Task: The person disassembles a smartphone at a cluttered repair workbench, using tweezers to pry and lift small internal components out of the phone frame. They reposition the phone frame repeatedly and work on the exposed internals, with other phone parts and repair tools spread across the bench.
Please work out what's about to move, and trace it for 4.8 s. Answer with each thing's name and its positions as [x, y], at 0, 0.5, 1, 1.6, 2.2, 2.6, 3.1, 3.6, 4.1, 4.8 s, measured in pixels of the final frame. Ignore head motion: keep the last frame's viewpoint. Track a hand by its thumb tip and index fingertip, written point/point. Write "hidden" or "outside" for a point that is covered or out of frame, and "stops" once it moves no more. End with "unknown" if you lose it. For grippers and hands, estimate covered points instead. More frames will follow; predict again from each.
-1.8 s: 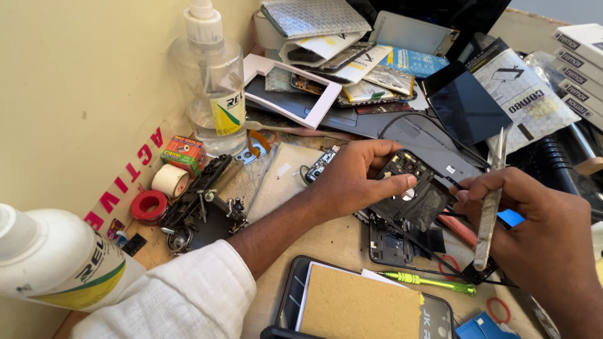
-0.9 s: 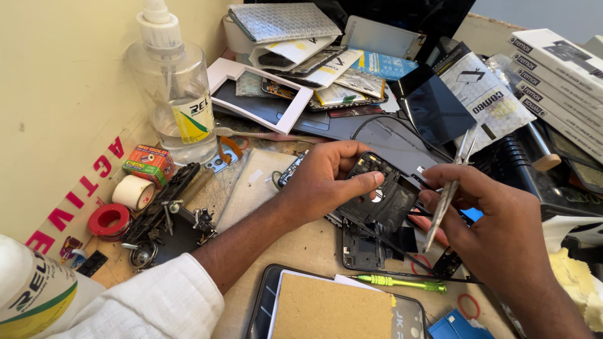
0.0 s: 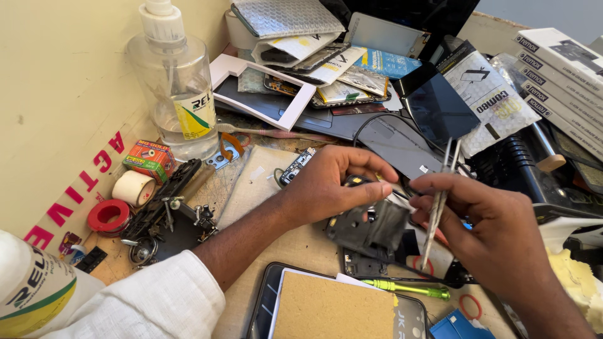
black phone frame with camera cover: [400, 231] [400, 237] [403, 227] [404, 209] [409, 173] [410, 175] [419, 172] [420, 170] [421, 170] [413, 174]
metal tweezers: [438, 202] [430, 193] [455, 180] [464, 183] [498, 185] [518, 185] [512, 230] [511, 229] [510, 229] [514, 179]
left hand: [387, 191]/[395, 181] [392, 196]/[393, 195] [380, 172]/[380, 177] [378, 165]/[379, 171] [368, 144]/[373, 146] [371, 148]/[375, 146] [373, 152]/[377, 149] [372, 151]/[373, 150] [374, 153]/[374, 154] [366, 150]/[366, 154]
right hand: [429, 208]/[419, 185] [421, 215]/[413, 186] [454, 200]/[454, 163] [457, 191]/[461, 168] [486, 167]/[496, 152] [476, 168]/[477, 181] [489, 168]/[485, 174] [489, 167]/[490, 173] [489, 167]/[489, 167] [481, 169]/[473, 166]

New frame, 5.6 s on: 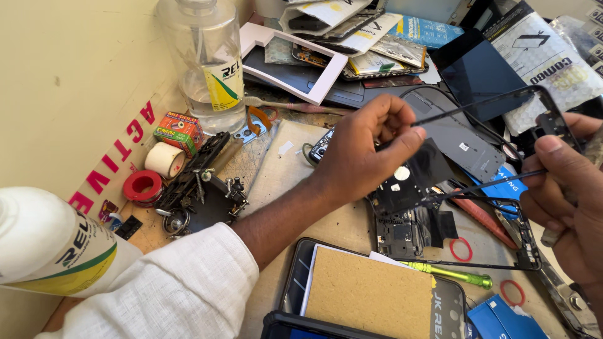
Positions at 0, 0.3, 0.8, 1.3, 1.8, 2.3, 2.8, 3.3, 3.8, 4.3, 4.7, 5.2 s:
black phone frame with camera cover: [466, 151] [480, 139] [487, 134] [483, 132] [473, 136] [481, 128] [479, 137] [465, 149] [456, 171] [458, 166] stops
metal tweezers: [584, 169] [582, 194] outside [598, 157] [559, 171] [562, 118] [588, 159] [548, 175] [497, 177] [473, 188] [468, 189] [464, 189]
left hand: [421, 135]/[410, 127] [444, 165]/[423, 101] [448, 179]/[431, 105] [430, 138]/[417, 113] [433, 140]/[417, 105] [431, 129]/[416, 124] [419, 118]/[411, 111] [415, 137]/[410, 133] [415, 168]/[415, 147] [416, 167]/[413, 143] [421, 158]/[413, 144] [421, 155]/[414, 149]
right hand: [551, 142]/[551, 127] [570, 142]/[590, 108] [588, 134]/[598, 118] [531, 150]/[544, 140] [511, 152]/[520, 143] [541, 143]/[547, 136] [542, 141]/[544, 128] [514, 161]/[526, 138] [478, 182]/[482, 157] [452, 194]/[458, 172] [447, 195]/[455, 172] [449, 198]/[454, 169]

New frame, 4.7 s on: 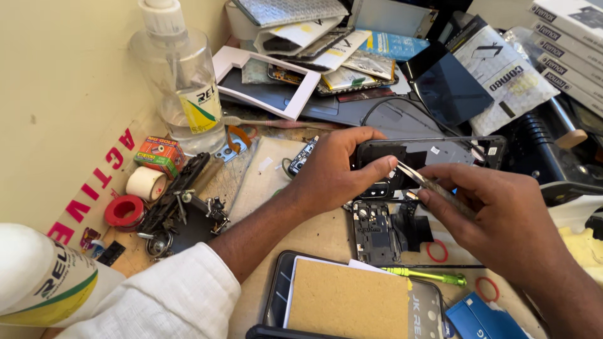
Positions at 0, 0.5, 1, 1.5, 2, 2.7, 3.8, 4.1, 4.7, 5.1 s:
black phone frame with camera cover: [429, 168] [429, 166] [428, 164] [427, 157] [432, 156] [435, 159] stops
left hand: [393, 164]/[386, 152] [393, 162]/[387, 156] [381, 168]/[389, 155] [383, 167]/[391, 152] [385, 168]/[397, 151] [390, 173]/[399, 156] stops

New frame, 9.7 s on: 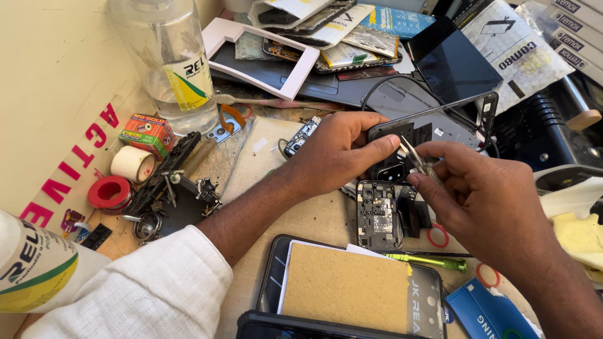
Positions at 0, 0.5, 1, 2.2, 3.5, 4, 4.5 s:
left hand: [396, 144]/[400, 147] [393, 140]/[398, 148] [391, 145]/[401, 144] [391, 158]/[400, 141] [390, 148]/[400, 148] stops
right hand: [412, 182]/[425, 156] [414, 182]/[425, 156] [412, 183]/[425, 157] [418, 178]/[430, 156] [416, 175]/[424, 160] [412, 170]/[419, 160] [411, 169]/[415, 156]

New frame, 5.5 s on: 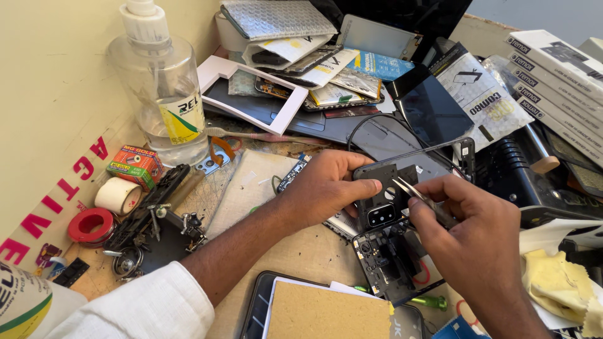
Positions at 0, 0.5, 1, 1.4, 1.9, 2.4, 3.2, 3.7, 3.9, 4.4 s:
black phone frame with camera cover: [416, 184] [414, 185] [413, 188] [410, 188] [409, 189] [414, 187] [409, 182] [406, 183] stops
metal tweezers: [429, 204] [423, 206] [416, 205] [415, 207] [413, 207] [415, 206] [408, 206] [406, 205] stops
right hand: [416, 201]/[419, 191] [411, 205]/[415, 193] [408, 208]/[410, 195] [406, 209]/[409, 196] [404, 210]/[408, 196] [403, 207]/[408, 194] [397, 207]/[397, 196] [395, 207]/[395, 196] [394, 207]/[394, 196] [393, 205]/[393, 190]

